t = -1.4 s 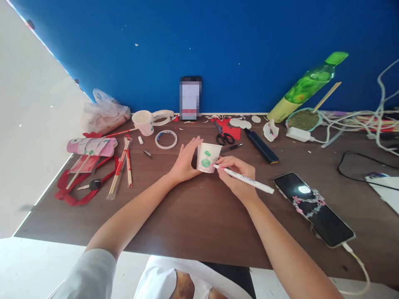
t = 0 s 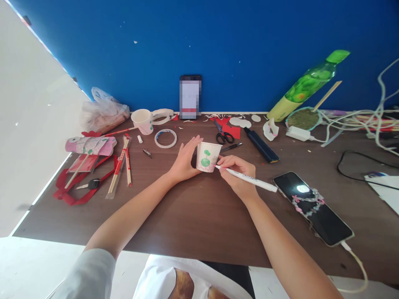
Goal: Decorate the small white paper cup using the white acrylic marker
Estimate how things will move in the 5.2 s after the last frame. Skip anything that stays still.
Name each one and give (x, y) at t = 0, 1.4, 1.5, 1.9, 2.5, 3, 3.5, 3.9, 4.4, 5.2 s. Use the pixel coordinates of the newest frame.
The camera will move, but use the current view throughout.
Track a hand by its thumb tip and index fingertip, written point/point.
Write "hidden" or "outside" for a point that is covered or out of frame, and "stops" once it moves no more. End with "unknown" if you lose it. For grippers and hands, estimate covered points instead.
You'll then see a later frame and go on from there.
white acrylic marker: (248, 179) (244, 179) (244, 179) (244, 178) (245, 178) (249, 176) (252, 177) (243, 179) (239, 178) (243, 178)
right hand: (217, 167)/(222, 171) (214, 167)/(218, 171) (214, 167)/(217, 171) (215, 166)/(218, 169) (216, 166)/(220, 170) (219, 165)/(223, 169) (222, 166)/(225, 170) (214, 167)/(216, 169) (212, 167)/(214, 169) (213, 166)/(219, 170)

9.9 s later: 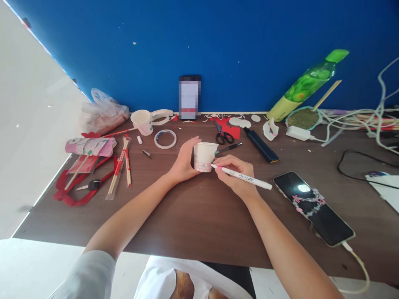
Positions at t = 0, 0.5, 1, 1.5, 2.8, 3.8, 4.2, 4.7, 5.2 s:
white acrylic marker: (243, 176) (244, 175) (244, 176) (250, 173) (240, 178) (243, 177) (242, 176) (244, 175) (251, 170)
right hand: (214, 168)/(216, 168) (216, 166)/(218, 167) (216, 167)/(219, 167) (220, 165)/(224, 167) (212, 169)/(215, 169) (215, 167)/(218, 168) (215, 167)/(217, 167) (216, 165)/(219, 167) (222, 161)/(227, 162)

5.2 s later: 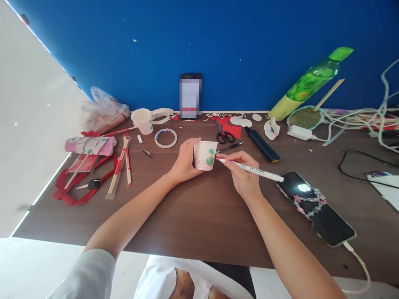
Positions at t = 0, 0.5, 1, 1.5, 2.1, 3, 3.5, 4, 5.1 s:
white acrylic marker: (252, 169) (248, 172) (245, 172) (246, 171) (247, 171) (244, 175) (241, 176) stops
right hand: (223, 160)/(228, 162) (219, 161)/(222, 162) (218, 161)/(218, 165) (219, 160)/(220, 165) (220, 160)/(223, 167) (216, 165)/(218, 164) (215, 166)/(215, 165) (216, 165)/(218, 164) (215, 166)/(217, 168)

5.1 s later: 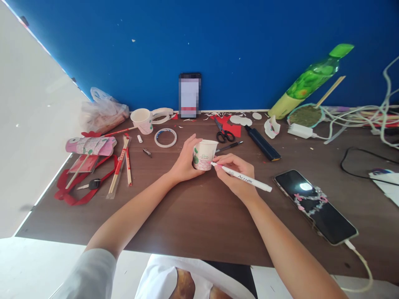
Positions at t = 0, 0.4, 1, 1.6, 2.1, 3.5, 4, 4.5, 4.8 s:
white acrylic marker: (243, 177) (240, 176) (241, 174) (243, 174) (252, 170) (242, 174) (243, 174) (251, 170) (249, 172)
right hand: (215, 165)/(217, 167) (213, 165)/(215, 166) (215, 164)/(217, 164) (216, 164)/(219, 165) (224, 159)/(227, 160) (217, 163)/(219, 163) (217, 163)/(220, 164) (222, 159)/(225, 161) (220, 161)/(223, 163)

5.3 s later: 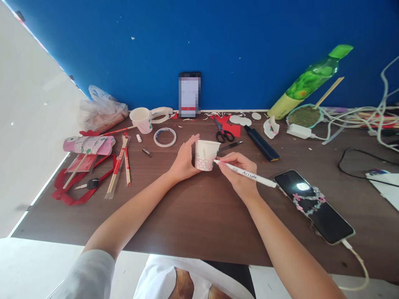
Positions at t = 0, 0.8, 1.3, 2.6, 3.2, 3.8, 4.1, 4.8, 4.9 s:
left hand: (210, 168)/(199, 136) (210, 169)/(199, 136) (210, 169)/(198, 136) (211, 174)/(202, 138) (210, 173)/(202, 139) (210, 172)/(201, 139) (210, 172)/(200, 138) (214, 177)/(200, 135) (214, 176)/(200, 136)

